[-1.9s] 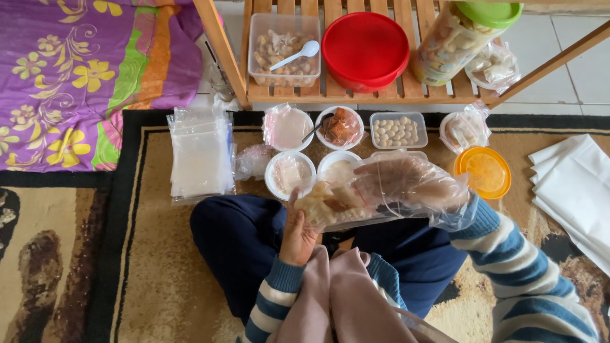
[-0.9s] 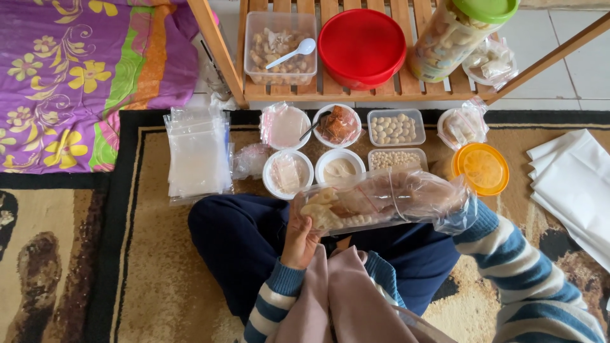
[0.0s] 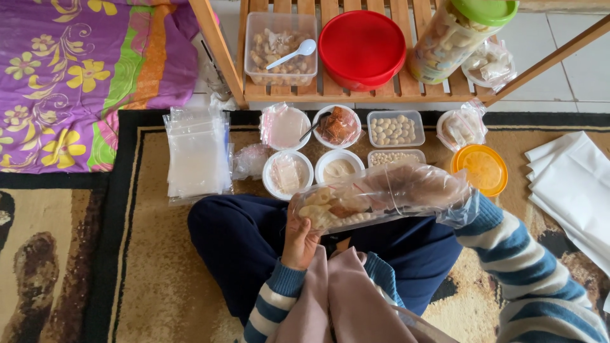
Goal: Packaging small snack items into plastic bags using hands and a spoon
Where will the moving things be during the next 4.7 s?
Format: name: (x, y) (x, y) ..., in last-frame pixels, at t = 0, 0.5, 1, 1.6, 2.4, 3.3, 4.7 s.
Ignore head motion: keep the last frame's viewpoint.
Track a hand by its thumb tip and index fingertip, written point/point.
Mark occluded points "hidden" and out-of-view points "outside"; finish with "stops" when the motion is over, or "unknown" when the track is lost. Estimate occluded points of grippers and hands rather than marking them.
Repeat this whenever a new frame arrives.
clear zip bag filled with snacks: (356, 201) (349, 198) (350, 200) (350, 203) (349, 198) (367, 183) (342, 208)
left hand: (307, 217)/(297, 193) (302, 217)/(293, 192) (296, 218)/(286, 194) (297, 218)/(287, 194) (293, 219)/(284, 194) (326, 223)/(304, 176) (334, 197)/(330, 195)
right hand: (373, 202)/(356, 188) (391, 186)/(380, 178) (380, 210)/(364, 197) (387, 201)/(362, 189) (406, 190)/(389, 187) (414, 162)/(406, 163) (361, 183)/(362, 187)

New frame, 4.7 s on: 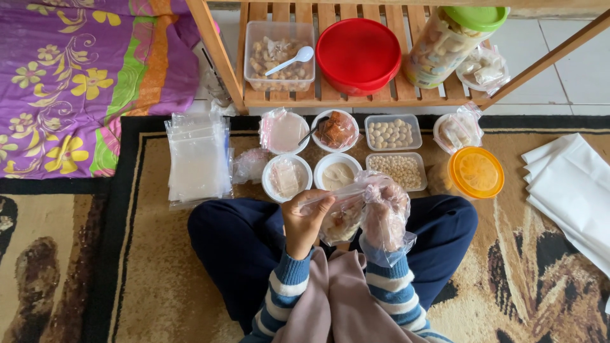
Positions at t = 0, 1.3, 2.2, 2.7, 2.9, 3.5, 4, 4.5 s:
left hand: (335, 197)/(331, 195) (336, 199)/(336, 197) (324, 198)/(332, 199) (320, 201)/(330, 206) (318, 204)/(327, 208) (322, 196)/(323, 199) (348, 202)/(341, 201) (328, 195)/(320, 209)
right hand: (362, 182)/(362, 186) (358, 196)/(354, 189) (379, 177)/(382, 174) (395, 181)/(400, 187) (399, 183)/(400, 192) (358, 201)/(370, 192) (359, 199)/(362, 206) (363, 201)/(355, 206)

